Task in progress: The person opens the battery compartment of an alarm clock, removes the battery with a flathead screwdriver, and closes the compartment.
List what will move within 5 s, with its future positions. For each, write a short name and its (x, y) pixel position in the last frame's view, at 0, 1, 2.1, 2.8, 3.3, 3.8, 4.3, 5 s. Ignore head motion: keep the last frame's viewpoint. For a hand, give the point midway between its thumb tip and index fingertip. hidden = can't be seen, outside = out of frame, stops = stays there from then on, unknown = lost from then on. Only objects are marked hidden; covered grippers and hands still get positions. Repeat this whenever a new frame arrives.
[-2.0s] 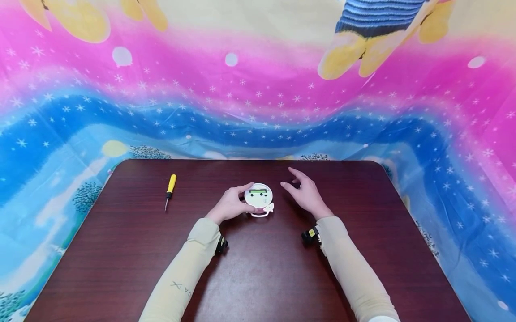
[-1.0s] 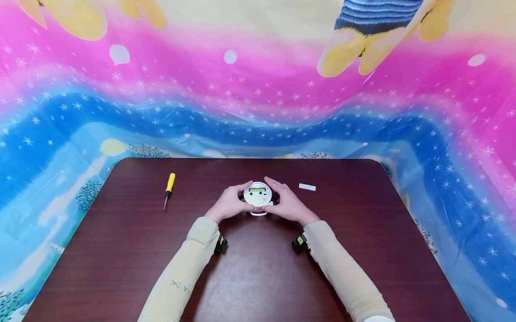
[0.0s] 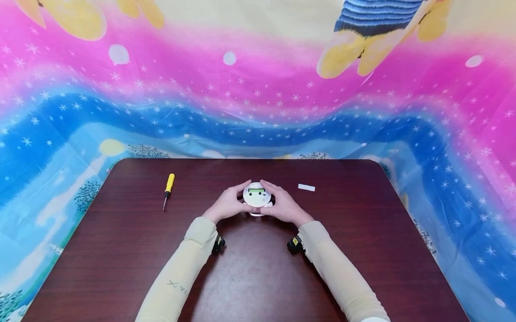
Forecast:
yellow-handled flathead screwdriver: (168, 191) (168, 191) (168, 191) (169, 189) (169, 188) (169, 182) (178, 178) (189, 175)
left hand: (255, 193) (225, 176) (178, 160) (174, 179) (171, 184) (171, 178) (179, 173) (190, 167)

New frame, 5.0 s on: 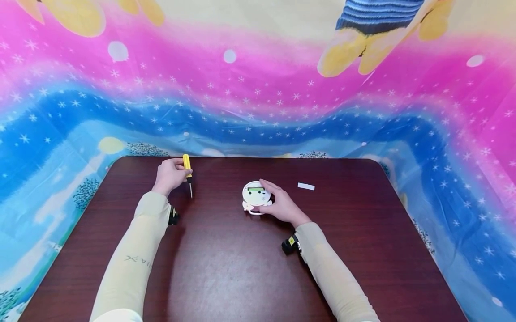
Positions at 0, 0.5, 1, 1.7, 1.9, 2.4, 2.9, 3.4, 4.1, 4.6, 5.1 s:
yellow-handled flathead screwdriver: (189, 174) (198, 172) (203, 169) (210, 169) (212, 168) (215, 167) (220, 169) (226, 169) (234, 170) (237, 172) (239, 174)
left hand: (189, 166) (199, 163) (204, 161) (211, 160) (213, 160) (217, 158) (224, 162) (229, 163) (238, 166) (242, 169) (244, 173)

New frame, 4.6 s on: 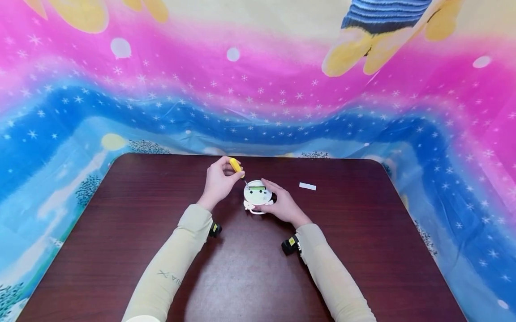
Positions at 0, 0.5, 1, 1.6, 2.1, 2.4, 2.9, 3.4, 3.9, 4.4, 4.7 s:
yellow-handled flathead screwdriver: (239, 171) (242, 173) (244, 173) (234, 176) (232, 179) (230, 180) (236, 176) (241, 174) (235, 177) stops
left hand: (244, 168) (246, 172) (248, 173) (238, 174) (234, 176) (233, 176) (240, 174) (247, 173) (239, 173) stops

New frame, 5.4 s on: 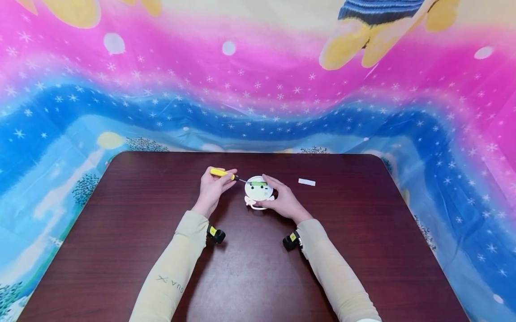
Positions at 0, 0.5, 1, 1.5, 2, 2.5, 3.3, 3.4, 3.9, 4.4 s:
yellow-handled flathead screwdriver: (228, 175) (227, 176) (225, 178) (226, 178) (227, 174) (224, 171) (215, 166) (211, 164) (187, 159) (173, 170)
left hand: (230, 171) (228, 172) (226, 174) (226, 174) (227, 169) (226, 165) (219, 157) (216, 156) (190, 151) (174, 161)

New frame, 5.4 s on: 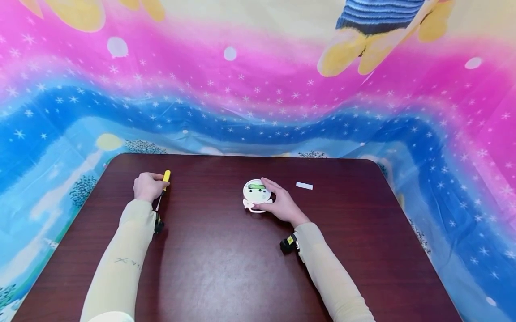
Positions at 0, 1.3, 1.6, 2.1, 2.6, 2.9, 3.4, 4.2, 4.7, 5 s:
left hand: (167, 180) (166, 162) (174, 156) (192, 152) (200, 154) (205, 154) (215, 158) (235, 171) (243, 179) (247, 183)

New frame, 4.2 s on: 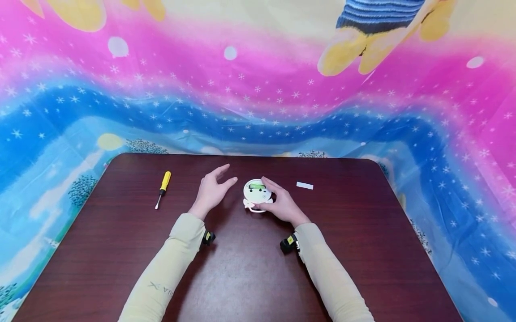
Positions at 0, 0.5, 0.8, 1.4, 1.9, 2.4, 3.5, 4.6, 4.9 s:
left hand: (235, 171) (243, 178) (247, 182) (253, 189) (255, 191) (255, 189) (257, 183) (258, 183) (255, 179)

